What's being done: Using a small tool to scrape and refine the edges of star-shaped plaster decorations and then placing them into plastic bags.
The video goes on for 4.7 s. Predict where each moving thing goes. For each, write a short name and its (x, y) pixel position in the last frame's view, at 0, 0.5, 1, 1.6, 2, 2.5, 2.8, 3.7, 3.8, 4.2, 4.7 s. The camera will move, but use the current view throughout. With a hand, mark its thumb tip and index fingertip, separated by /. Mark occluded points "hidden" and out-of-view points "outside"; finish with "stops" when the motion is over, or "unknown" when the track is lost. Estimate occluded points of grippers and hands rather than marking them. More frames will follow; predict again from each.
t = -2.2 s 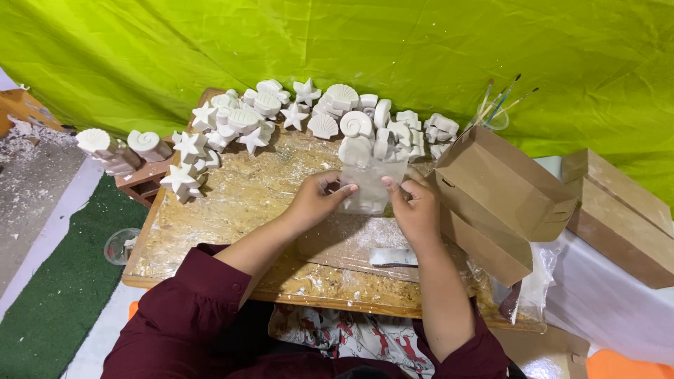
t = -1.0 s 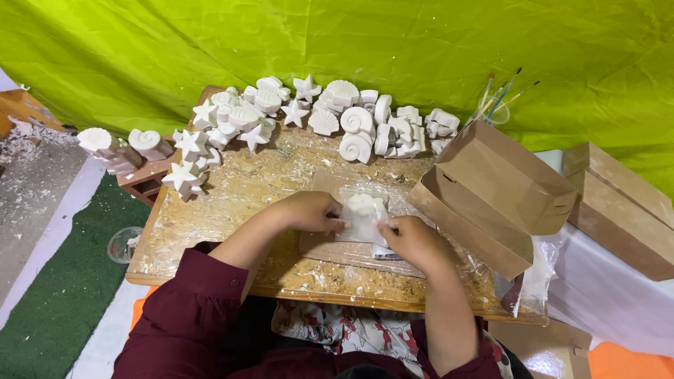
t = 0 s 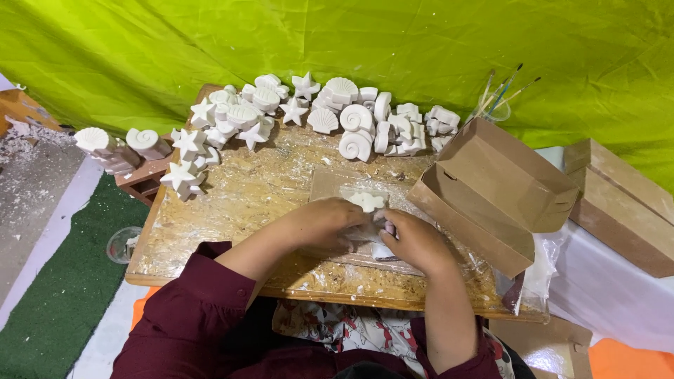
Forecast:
clear plastic bag with plaster piece: (368, 211) (368, 213) (369, 208) (365, 207) (367, 207) (365, 201) (375, 193) (431, 197) stops
left hand: (349, 249)/(361, 234) (344, 241)/(348, 227) (350, 233)/(359, 212) (352, 197)/(354, 181) (350, 223)/(360, 206) (349, 214)/(356, 197) (354, 201)/(362, 188) (368, 212)/(373, 204) (367, 214)/(372, 207) (365, 214)/(372, 207) (347, 180)/(351, 175)
right hand: (385, 240)/(377, 225) (379, 255)/(378, 231) (390, 222)/(386, 223) (385, 205)/(386, 207) (382, 205)/(382, 200) (375, 215)/(375, 204) (375, 211)/(389, 193) (432, 202)/(443, 192) (432, 204)/(439, 189) (423, 201)/(436, 196) (431, 198)/(433, 185)

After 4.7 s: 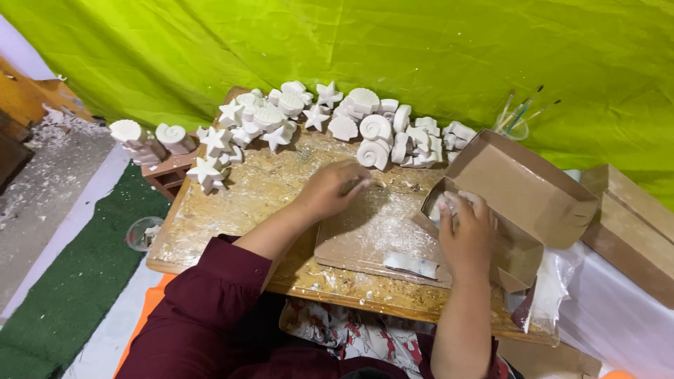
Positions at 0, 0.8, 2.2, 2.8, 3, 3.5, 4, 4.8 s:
folded gray sanding tool: (410, 265) (394, 265) (425, 245) (407, 241) (413, 236) (407, 234) (406, 235) (414, 231)
white plaster star: (216, 140) hidden (381, 224) (385, 230) (387, 223) hidden hidden (223, 138)
left hand: (365, 185)/(369, 181) (239, 138)/(179, 109) (378, 200)/(398, 224) (382, 214)/(395, 233) (382, 213)/(395, 218) (233, 137)/(229, 122) (241, 156)/(220, 125) (310, 141)/(330, 108)
right hand: (446, 209)/(448, 196) (383, 278)/(388, 248) (421, 260)/(424, 250) (406, 261)/(405, 242) (417, 254)/(413, 238) (414, 253)/(413, 239) stops

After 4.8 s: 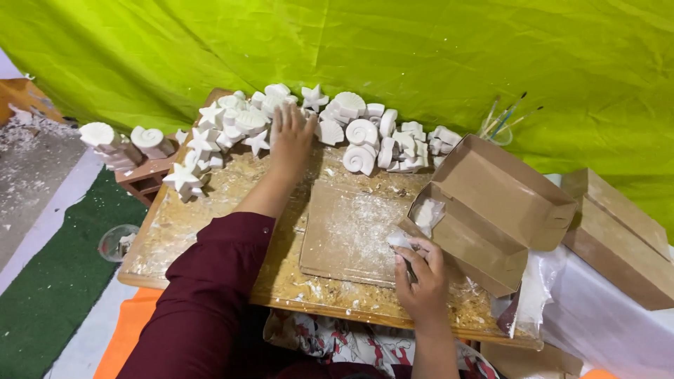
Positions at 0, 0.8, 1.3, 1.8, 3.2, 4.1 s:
folded gray sanding tool: (401, 242) (417, 245) (417, 203) (405, 186) (392, 198) (390, 198)
pink-tinted plaster star: hidden (377, 213) (371, 207) (361, 189) (362, 196) (365, 195)
left hand: (296, 145)/(316, 112) (367, 200)/(378, 206) (357, 193)/(376, 213) (344, 173)/(365, 200) (342, 192)/(354, 185) (352, 186)/(372, 190)
right hand: (398, 261)/(398, 247) (414, 258)/(413, 250) (411, 216)/(410, 203) (395, 195)/(391, 184) (380, 205)/(380, 201) (378, 207)/(377, 202)

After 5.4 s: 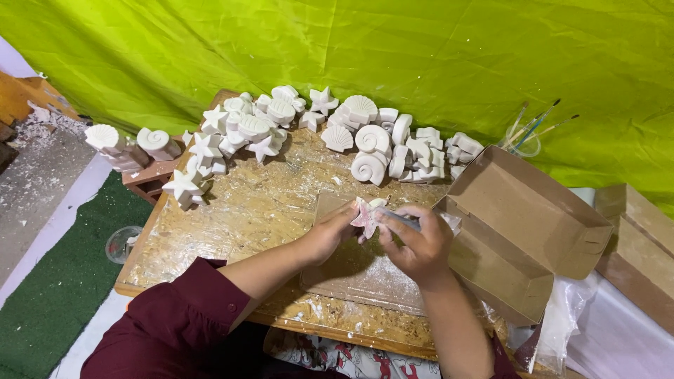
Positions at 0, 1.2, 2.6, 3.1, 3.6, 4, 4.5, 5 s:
folded gray sanding tool: (398, 219) (396, 220) (402, 213) (395, 218) (396, 218) (392, 222) (386, 228) (385, 225)
left hand: (353, 204)/(374, 201) (355, 206)/(375, 208) (348, 206)/(364, 207) (350, 206)/(367, 207) (355, 206)/(373, 207) (350, 203)/(368, 204) (343, 196)/(363, 192) (346, 197)/(364, 191)

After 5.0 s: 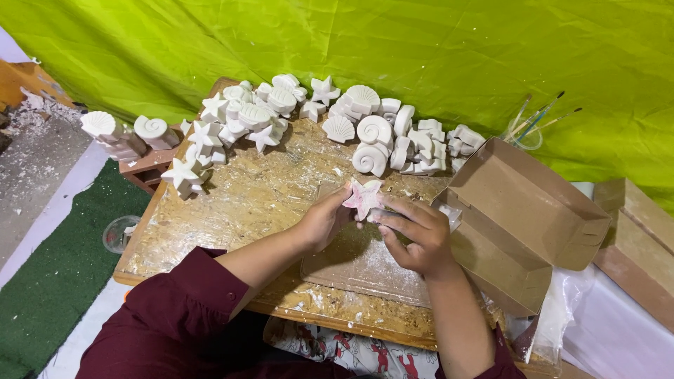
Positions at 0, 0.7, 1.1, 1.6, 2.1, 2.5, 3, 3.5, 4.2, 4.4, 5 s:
pink-tinted plaster star: (363, 198) (363, 197) (361, 196) (365, 212) (365, 212) (365, 214) (365, 216) (365, 219) (358, 221) stops
left hand: (347, 189)/(365, 184) (344, 184)/(364, 191) (345, 183)/(363, 193) (360, 188)/(385, 194) (374, 191)/(378, 200) (376, 192)/(382, 199) (379, 195)/(384, 206) (374, 185)/(377, 204) (357, 180)/(361, 199) (352, 179)/(359, 197) (362, 187)/(362, 203)

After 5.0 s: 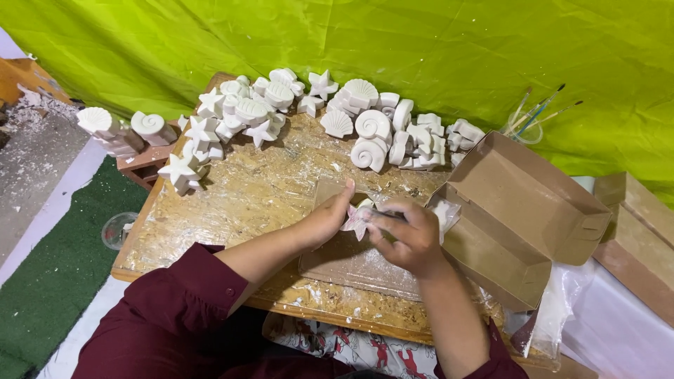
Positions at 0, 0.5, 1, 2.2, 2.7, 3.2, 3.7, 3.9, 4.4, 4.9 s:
left hand: (360, 181)/(361, 197) (358, 178)/(356, 194) (359, 172)/(362, 190) (362, 175)/(366, 189) (357, 179)/(359, 192) (351, 176)/(355, 190) (357, 173)/(358, 190) (354, 170)/(357, 187) stops
right hand: (373, 224)/(371, 221) (368, 228)/(368, 225) (368, 228)/(368, 225) (363, 226)/(364, 224) (368, 229)/(368, 224) (376, 220)/(376, 217) (379, 214)/(379, 210) (369, 221)/(369, 220) (381, 207)/(382, 206) (376, 213)/(378, 211)

